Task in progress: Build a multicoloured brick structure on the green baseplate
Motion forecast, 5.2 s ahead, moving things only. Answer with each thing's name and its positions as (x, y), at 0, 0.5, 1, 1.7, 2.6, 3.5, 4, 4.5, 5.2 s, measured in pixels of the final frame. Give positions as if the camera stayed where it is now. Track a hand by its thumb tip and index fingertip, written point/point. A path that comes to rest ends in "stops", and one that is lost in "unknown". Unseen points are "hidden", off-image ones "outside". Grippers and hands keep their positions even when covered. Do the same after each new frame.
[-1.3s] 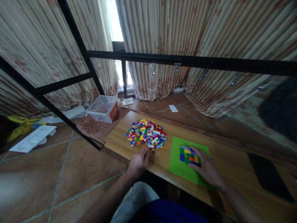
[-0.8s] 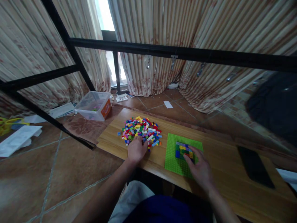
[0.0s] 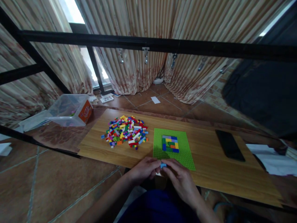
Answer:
light blue brick: (163, 165) (171, 145) (168, 145) stops
left hand: (162, 161)/(160, 171) (162, 152)/(163, 153) (160, 153)/(162, 152) (165, 155)/(167, 145) (164, 154)/(167, 147) (164, 157)/(168, 147) (164, 156)/(168, 147) (151, 164)/(155, 156) (116, 156)/(119, 150)
right hand: (164, 169)/(159, 162) (172, 147)/(171, 145) (170, 146)/(168, 145) (176, 143)/(176, 145) (172, 144)/(172, 146) (173, 144)/(174, 146) (173, 144)/(174, 146) (179, 143)/(179, 144) (145, 153)/(143, 153)

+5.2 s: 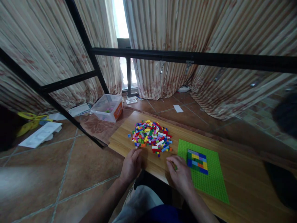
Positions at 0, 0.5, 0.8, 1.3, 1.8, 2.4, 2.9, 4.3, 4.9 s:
small light blue brick: (129, 136) (129, 136) (129, 136) (129, 137) (132, 140) (180, 157) (192, 155) (172, 160) (173, 162)
orange brick: hidden hidden hidden hidden (156, 147) (189, 174) (226, 207) (195, 156) (194, 156)
left hand: (140, 156)/(143, 152) (136, 154)/(136, 145) (137, 155)/(139, 144) (128, 140)/(129, 133) (132, 141)/(134, 138) (179, 159)/(184, 154) (193, 158)/(198, 158) (174, 157)/(175, 160) (174, 159)/(176, 162)
right hand: (169, 162)/(166, 161) (150, 150)/(147, 149) (142, 138)/(139, 137) (142, 137)/(139, 139) (157, 148)/(154, 142) (189, 177)/(186, 171) (226, 208)/(221, 200) (197, 159)/(193, 156) (196, 159)/(191, 156)

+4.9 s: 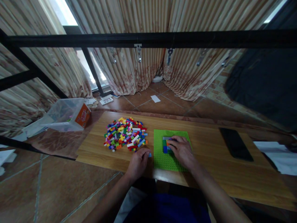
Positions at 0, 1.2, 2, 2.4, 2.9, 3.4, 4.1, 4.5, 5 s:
small light blue brick: (150, 155) (150, 155) (150, 156) (150, 156) (150, 156) (150, 157) (148, 155) (146, 154) (141, 149)
left hand: (149, 152)/(152, 154) (149, 153)/(153, 154) (149, 154)/(153, 156) (149, 154)/(153, 156) (149, 154)/(153, 156) (149, 154)/(153, 157) (147, 153)/(151, 153) (144, 153)/(149, 152) (123, 158)/(127, 156)
right hand: (169, 145)/(166, 144) (171, 142)/(171, 143) (171, 143)/(171, 144) (171, 144)/(171, 144) (169, 143)/(171, 144) (169, 142)/(171, 144) (160, 150)/(159, 146) (146, 156)/(144, 154) (142, 150)/(140, 148)

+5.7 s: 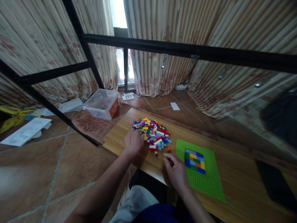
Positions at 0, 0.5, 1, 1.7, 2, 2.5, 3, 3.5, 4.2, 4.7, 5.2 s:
small pale grey brick: hidden (165, 159) (169, 164) (164, 148) hidden hidden hidden hidden hidden hidden hidden
long white brick: hidden hidden hidden hidden hidden hidden (175, 144) (167, 157) (166, 153) (173, 158) (172, 159)
left hand: (143, 135)/(140, 136) (162, 159)/(164, 158) (171, 168)/(169, 166) (152, 155)/(155, 153) (151, 152)/(153, 150) (151, 154)/(154, 151) (152, 153)/(153, 149) (168, 157)/(165, 161) (144, 134)/(145, 134) (150, 132)/(146, 133) (149, 130)/(147, 133)
right hand: (166, 158)/(162, 156) (170, 159)/(167, 153) (171, 164)/(167, 161) (166, 150)/(162, 146) (165, 137)/(161, 135) (160, 131)/(158, 133) (176, 143)/(172, 142) (168, 158)/(165, 158) (167, 153)/(166, 146) (173, 157)/(173, 153) (172, 159)/(172, 153)

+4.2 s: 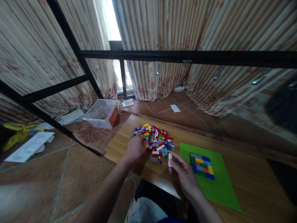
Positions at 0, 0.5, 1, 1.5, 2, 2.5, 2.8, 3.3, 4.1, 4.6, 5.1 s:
long white brick: (170, 160) (177, 165) (177, 166) (169, 156) (170, 156) (163, 161) (158, 142) (164, 150) (175, 166) (210, 158) (201, 154)
dark green brick: hidden hidden hidden (159, 150) (164, 150) (155, 155) (143, 154) (140, 155) (143, 157) (173, 160) hidden
yellow brick: hidden hidden hidden hidden hidden hidden hidden hidden (169, 159) (203, 155) (196, 153)
left hand: (146, 141)/(147, 141) (151, 138)/(147, 139) (150, 137)/(149, 139) (160, 145)/(159, 148) (169, 155)/(164, 155) (161, 157)/(160, 155) (150, 155)/(148, 151) (145, 156)/(144, 153) (144, 156)/(145, 157) (180, 164)/(181, 163) (186, 152)/(189, 152)
right hand: (170, 160)/(170, 153) (177, 165)/(177, 160) (176, 166)/(176, 159) (170, 157)/(167, 152) (167, 157)/(165, 154) (163, 156)/(161, 158) (155, 141)/(152, 141) (148, 136)/(145, 134) (173, 162)/(169, 161) (208, 159)/(203, 158) (201, 155)/(198, 157)

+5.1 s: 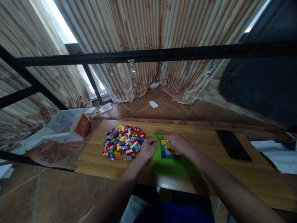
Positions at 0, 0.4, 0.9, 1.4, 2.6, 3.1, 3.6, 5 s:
long white brick: (168, 141) (170, 144) (172, 150) (176, 147) (168, 143) stops
left hand: (157, 143)/(159, 143) (158, 145)/(161, 142) (159, 147)/(162, 142) (158, 148)/(161, 146) (158, 147)/(160, 142) (164, 141)/(167, 144) (165, 140)/(167, 143) (164, 139)/(164, 143)
right hand: (168, 142)/(167, 145) (167, 144)/(168, 147) (170, 144)/(169, 145) (179, 147)/(175, 146) (172, 142)/(169, 144) (172, 142)/(169, 143) (171, 142)/(169, 143) (172, 139)/(171, 142)

